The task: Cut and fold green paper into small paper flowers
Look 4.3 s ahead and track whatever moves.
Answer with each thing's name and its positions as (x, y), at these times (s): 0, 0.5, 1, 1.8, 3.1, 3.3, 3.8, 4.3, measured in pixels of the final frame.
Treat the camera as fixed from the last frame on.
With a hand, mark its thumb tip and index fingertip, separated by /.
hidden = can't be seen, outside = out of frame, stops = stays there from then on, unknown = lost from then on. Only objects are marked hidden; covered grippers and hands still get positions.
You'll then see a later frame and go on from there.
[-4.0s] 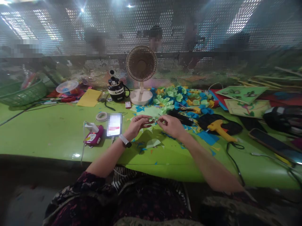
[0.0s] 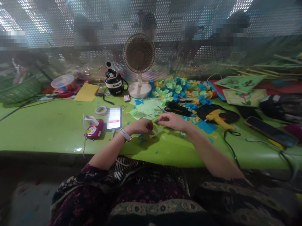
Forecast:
light green paper flower: (155, 124) (155, 121) (156, 115) (155, 117) stops
light green paper petal cutout: (155, 133) (156, 122) hidden hidden hidden hidden hidden hidden
left hand: (153, 134)/(151, 131) (154, 123)/(151, 121) (154, 117)/(154, 111) (156, 119)/(156, 114) (154, 118)/(151, 121) (154, 119)/(151, 121) stops
right hand: (156, 124)/(159, 125) (156, 124)/(160, 125) (160, 115)/(161, 115) (157, 118)/(158, 119) (154, 119)/(157, 116) (155, 118)/(156, 116) (154, 119)/(158, 121) (153, 119)/(158, 121)

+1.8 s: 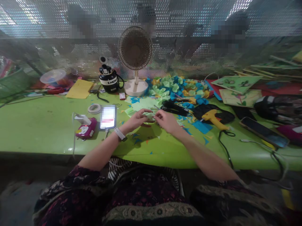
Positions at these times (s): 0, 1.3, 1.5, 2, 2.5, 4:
left hand: (151, 118)/(152, 113) (150, 117)/(147, 120) stops

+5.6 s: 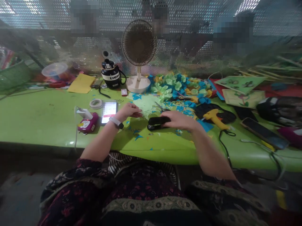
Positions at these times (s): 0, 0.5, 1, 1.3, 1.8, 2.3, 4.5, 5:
light green paper flower: (145, 114) (146, 121) (148, 122) (148, 123) (146, 122) (146, 122) hidden hidden
left hand: (143, 112)/(141, 112) (147, 122)/(144, 122) (150, 125)/(145, 122) (149, 124)/(145, 122) (150, 125)/(144, 121) (149, 125)/(144, 120) (168, 112)/(162, 116) (162, 111)/(159, 116)
right hand: (163, 125)/(161, 122) (161, 125)/(161, 123) (153, 110)/(154, 110) (142, 102)/(145, 99) (138, 109)/(142, 104) (138, 111)/(141, 105) unknown

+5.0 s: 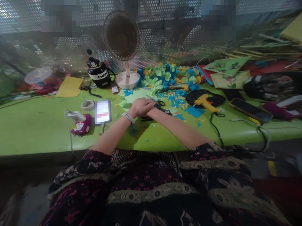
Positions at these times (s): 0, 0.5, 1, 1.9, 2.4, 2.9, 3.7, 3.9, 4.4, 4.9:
black stapler: (149, 117) (151, 116) (151, 114) (171, 95) (174, 97) stops
light green paper flower: hidden (139, 112) (141, 114) (145, 106) (144, 104) (144, 104) (144, 107) stops
left hand: (154, 103)/(152, 108) (140, 96)/(144, 94) (142, 118)/(143, 114) (141, 107)/(142, 102) (140, 104)/(141, 99) (141, 105)/(142, 100) (143, 106)/(144, 101) (143, 108)/(144, 102) stops

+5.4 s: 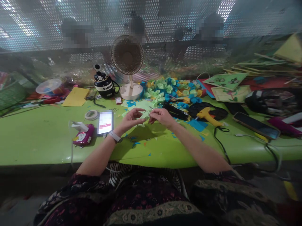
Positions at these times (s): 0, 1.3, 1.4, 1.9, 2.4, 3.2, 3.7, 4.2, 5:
right hand: (147, 116)/(150, 117) (146, 117)/(150, 116) (147, 117)/(150, 117) (148, 117)/(143, 110) (148, 117)/(141, 110) (148, 116)/(144, 113) (147, 117)/(142, 113) (142, 124)/(138, 115) (150, 111)/(150, 102)

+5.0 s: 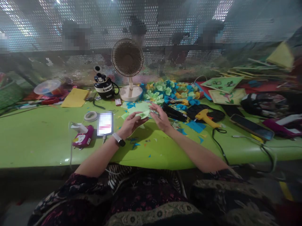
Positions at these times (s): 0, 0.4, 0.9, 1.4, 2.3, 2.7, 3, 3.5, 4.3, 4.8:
light green paper flower: (145, 114) (146, 116) (146, 115) (146, 114) (144, 118) (145, 120) (144, 121) (144, 120) (145, 119) (144, 115)
left hand: (141, 116)/(141, 113) (143, 117)/(142, 114) (141, 115)/(143, 115) (139, 115)/(140, 115) (140, 120)/(141, 122) (141, 122)/(142, 124) (142, 123)/(142, 124) (143, 129)/(147, 117) (141, 118)/(142, 120) (135, 110)/(134, 113)
right hand: (150, 113)/(150, 104) (150, 117)/(146, 109) (149, 116)/(145, 116) (148, 117)/(147, 119) (148, 120)/(144, 119) (148, 120)/(145, 122) (148, 123)/(146, 125) (145, 128)/(141, 118) (148, 119)/(147, 122) (150, 117)/(151, 119)

